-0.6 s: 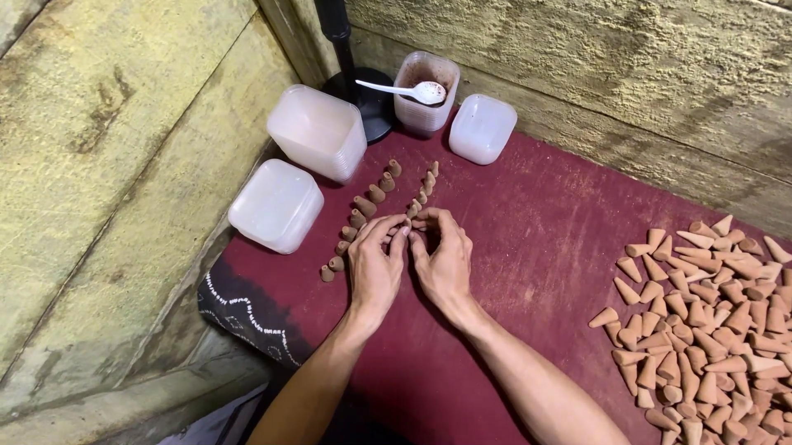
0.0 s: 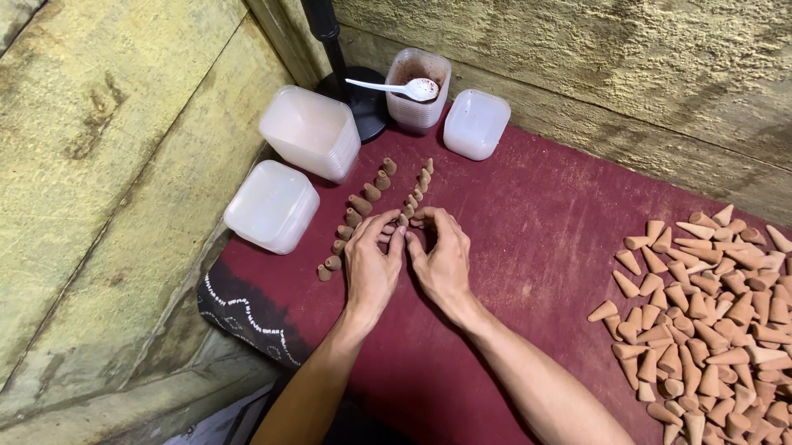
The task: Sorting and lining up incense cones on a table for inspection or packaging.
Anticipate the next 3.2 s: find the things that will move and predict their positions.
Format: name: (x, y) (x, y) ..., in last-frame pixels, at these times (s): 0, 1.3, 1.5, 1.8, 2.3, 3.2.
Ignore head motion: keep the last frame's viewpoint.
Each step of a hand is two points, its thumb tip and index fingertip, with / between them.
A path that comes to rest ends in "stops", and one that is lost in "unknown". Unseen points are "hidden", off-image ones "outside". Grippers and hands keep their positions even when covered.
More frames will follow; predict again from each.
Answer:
small tan incense cone: hidden hidden hidden (759, 357) (759, 357) (791, 363)
left hand: (401, 229)/(400, 214) (639, 308)/(641, 290) (722, 329)/(725, 314) outside (778, 369)/(764, 352) outside
right hand: (409, 237)/(413, 220) (678, 328)/(691, 315) (768, 354)/(778, 344) outside outside outside

